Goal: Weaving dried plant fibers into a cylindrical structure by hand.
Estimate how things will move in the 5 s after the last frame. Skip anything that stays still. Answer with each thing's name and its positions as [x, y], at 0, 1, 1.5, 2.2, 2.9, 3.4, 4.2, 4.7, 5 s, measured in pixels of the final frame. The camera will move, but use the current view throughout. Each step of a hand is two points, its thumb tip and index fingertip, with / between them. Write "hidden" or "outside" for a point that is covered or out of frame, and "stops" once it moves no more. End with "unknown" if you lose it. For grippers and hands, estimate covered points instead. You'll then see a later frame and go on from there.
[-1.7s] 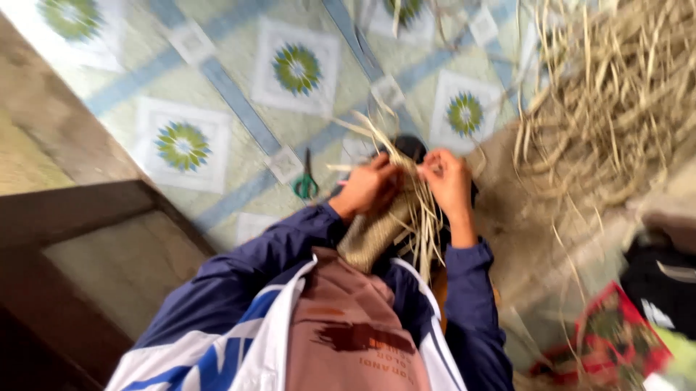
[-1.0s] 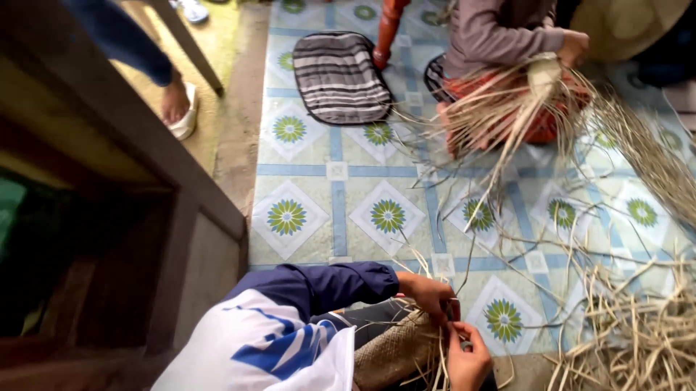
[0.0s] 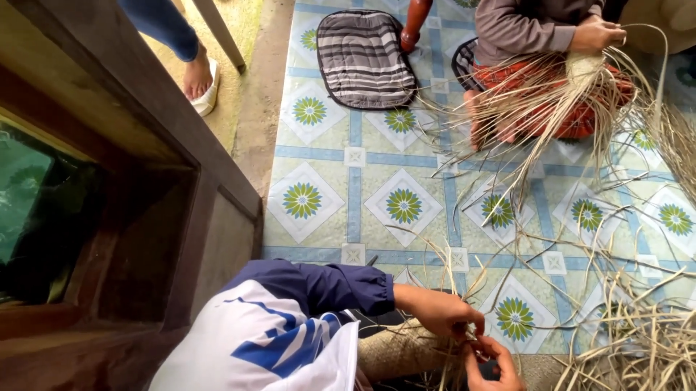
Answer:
woven fiber cylinder: [411, 350] [446, 341] [471, 340] [457, 340] [458, 345] [449, 345] [445, 344] [451, 344] [457, 347]
left hand: [456, 338]/[475, 336] [476, 305]/[493, 302] [487, 307]/[499, 302] [488, 317]/[492, 316] [495, 324]/[498, 316] [466, 330]/[466, 329] [449, 323]/[447, 322] [462, 327]/[460, 323] [486, 332]/[498, 336]
right hand: [466, 351]/[481, 342] [503, 356]/[522, 358] [483, 314]/[495, 317] [445, 316]/[448, 324] [496, 334]/[496, 330] [491, 339]/[493, 335] [481, 336]/[484, 331] [482, 336]/[488, 330] [478, 330]/[496, 322]

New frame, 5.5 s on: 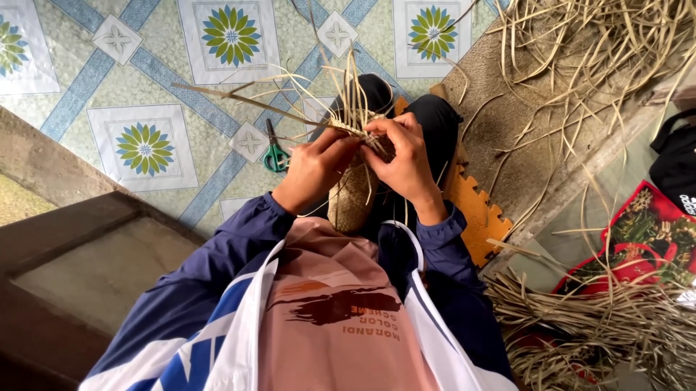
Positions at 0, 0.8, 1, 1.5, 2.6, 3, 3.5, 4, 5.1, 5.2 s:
left hand: [353, 147]/[360, 142] [361, 144]/[358, 140] [362, 149]/[362, 140] [353, 156]/[371, 166] [369, 157]/[371, 158] [367, 156]/[366, 153] [356, 155]/[354, 153] [367, 150]/[367, 145] [360, 151]/[357, 152] [358, 154]/[354, 154]
right hand: [362, 145]/[365, 130] [365, 144]/[363, 132] [371, 143]/[370, 135] [378, 143]/[373, 130] [375, 139]/[375, 127] [372, 140]/[373, 126] [367, 139]/[371, 127] [376, 138]/[379, 123] [377, 141]/[380, 137] [377, 141]/[381, 138]

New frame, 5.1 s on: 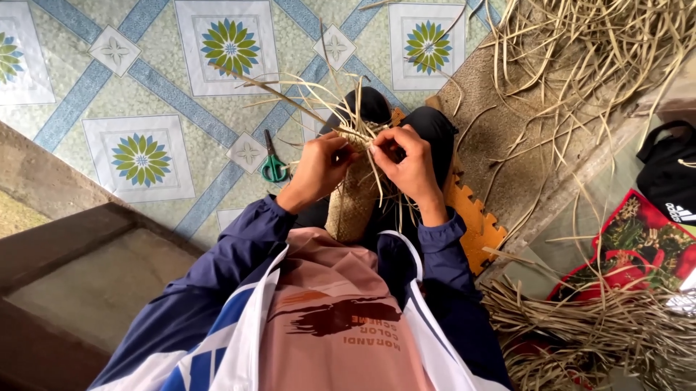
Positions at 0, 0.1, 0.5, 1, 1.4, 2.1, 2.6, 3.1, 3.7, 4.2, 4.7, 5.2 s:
left hand: [357, 158]/[353, 159] [355, 161]/[351, 161] [346, 171]/[345, 172] [354, 174]/[351, 176] [346, 140]/[348, 142] [362, 148]/[368, 144] [361, 161]/[365, 158] [360, 154]/[364, 156] [367, 151]/[367, 147] [367, 141]/[363, 138] [365, 145]/[365, 138] [372, 143]/[374, 136]
right hand: [373, 148]/[376, 145] [374, 148]/[377, 145] [378, 149]/[377, 137] [378, 147]/[377, 140] [374, 140]/[380, 140] [378, 144]/[383, 136] [374, 141]/[379, 134] [375, 142]/[379, 135] [384, 126]/[381, 133] [390, 126]/[379, 123] [386, 135]/[389, 133] [381, 139]/[380, 139]

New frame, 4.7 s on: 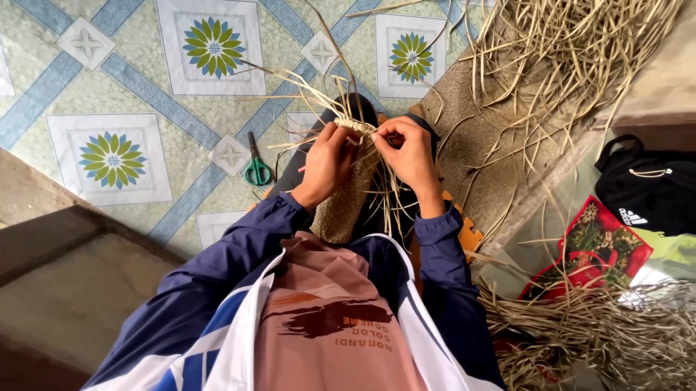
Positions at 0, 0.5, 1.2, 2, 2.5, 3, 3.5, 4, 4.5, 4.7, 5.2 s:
small red weaving tool: hidden hidden hidden hidden hidden [290, 165] [351, 114] hidden hidden hidden hidden
left hand: [356, 147]/[355, 140] [363, 146]/[364, 138] [356, 144]/[362, 142] [352, 145]/[359, 134] [352, 147]/[361, 141] [356, 149]/[343, 135] [358, 131]/[358, 127] [353, 144]/[360, 129] [362, 153]/[366, 134] [362, 151]/[370, 132] [360, 138]/[365, 113]
right hand: [376, 137]/[379, 136] [372, 142]/[371, 141] [380, 137]/[378, 136] [378, 127]/[381, 127] [380, 129]/[382, 133] [370, 130]/[373, 131] [368, 132]/[367, 132] [367, 141]/[367, 141] [374, 148]/[376, 151] [371, 150]/[376, 154] [360, 157]/[369, 149]

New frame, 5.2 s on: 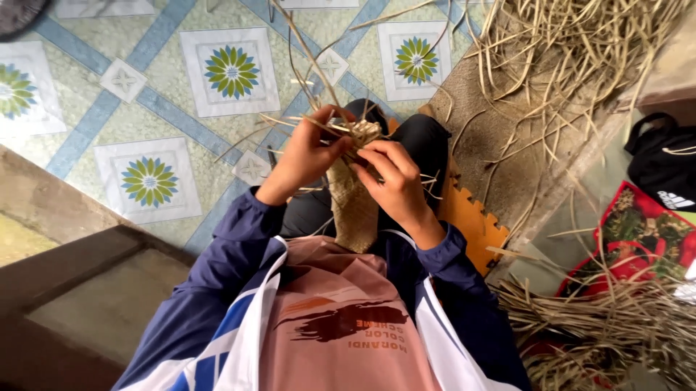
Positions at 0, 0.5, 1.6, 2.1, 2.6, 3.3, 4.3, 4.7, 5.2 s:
woven fiber cylinder: [355, 193] [350, 185] [351, 191] [350, 193] [348, 191] [351, 189] [356, 211] [344, 211] [354, 165]
left hand: [351, 143]/[354, 119] [349, 143]/[351, 134] [350, 173]/[336, 170] [337, 181]/[329, 176] [324, 186]/[311, 193] [333, 157]/[330, 134] [355, 168]/[353, 166] [346, 166]/[345, 163] [351, 129]/[354, 126]
right hand: [352, 161]/[358, 152] [337, 196]/[343, 202] [353, 149]/[354, 140] [358, 148]/[356, 144] [358, 150]/[356, 147] [357, 153]/[360, 142] [392, 239]/[372, 224] [444, 351]/[407, 332] [371, 130]/[374, 111]

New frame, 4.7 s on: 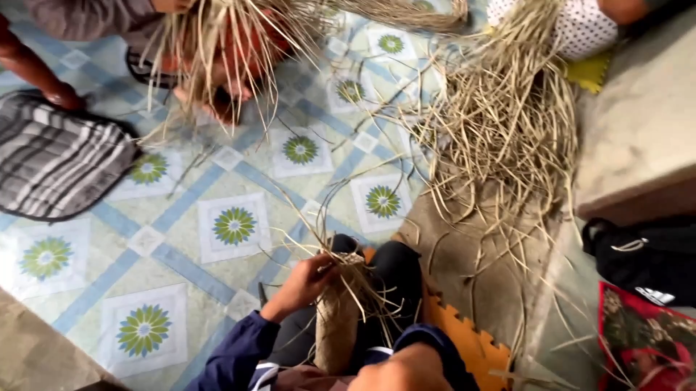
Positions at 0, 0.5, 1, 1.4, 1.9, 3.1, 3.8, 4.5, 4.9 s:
woven fiber cylinder: [338, 315] [341, 269] [341, 258] [352, 263] [350, 280] [370, 280] [383, 283] [393, 293] [394, 300]
green-handled scissors: [262, 295] [262, 295] [262, 295] [262, 295] [262, 295] [274, 277] [294, 265] [389, 270] [395, 272]
left hand: [337, 273]/[337, 272] [337, 241]/[338, 239] [351, 250]/[359, 244] [345, 249]/[351, 243] [359, 248]/[357, 243] [282, 284]/[271, 281] [297, 270]/[292, 268] [387, 278]/[386, 258] [391, 277]/[390, 259]
right hand: [384, 376]/[356, 362] [352, 241]/[353, 228] [353, 224]/[354, 220] [367, 229]/[368, 225] [367, 249]/[371, 244] [404, 240]/[406, 241] [405, 234]/[403, 225] [414, 246]/[410, 236] [409, 256]/[406, 234]

